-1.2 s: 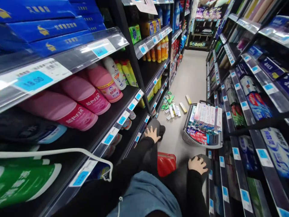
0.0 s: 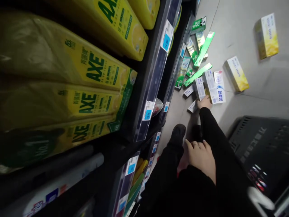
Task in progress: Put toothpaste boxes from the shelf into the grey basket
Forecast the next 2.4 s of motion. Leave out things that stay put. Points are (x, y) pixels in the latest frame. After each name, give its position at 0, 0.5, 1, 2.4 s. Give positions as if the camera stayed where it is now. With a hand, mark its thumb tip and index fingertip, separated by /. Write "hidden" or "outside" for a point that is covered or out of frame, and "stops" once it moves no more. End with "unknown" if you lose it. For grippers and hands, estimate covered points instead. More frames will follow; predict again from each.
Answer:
left hand: (205, 152)/(203, 142) (213, 160)/(205, 147) (222, 156)/(212, 144) (226, 154)/(216, 141)
right hand: (197, 101)/(204, 97) outside/(243, 130) unknown

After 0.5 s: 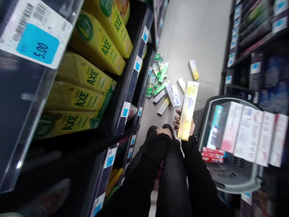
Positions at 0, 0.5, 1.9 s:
yellow and white toothpaste box: (188, 111) (275, 156) outside
left hand: (171, 136)/(167, 132) (175, 132)/(171, 129) (178, 132)/(173, 127)
right hand: (191, 117)/(177, 111) (265, 164)/(273, 159) outside

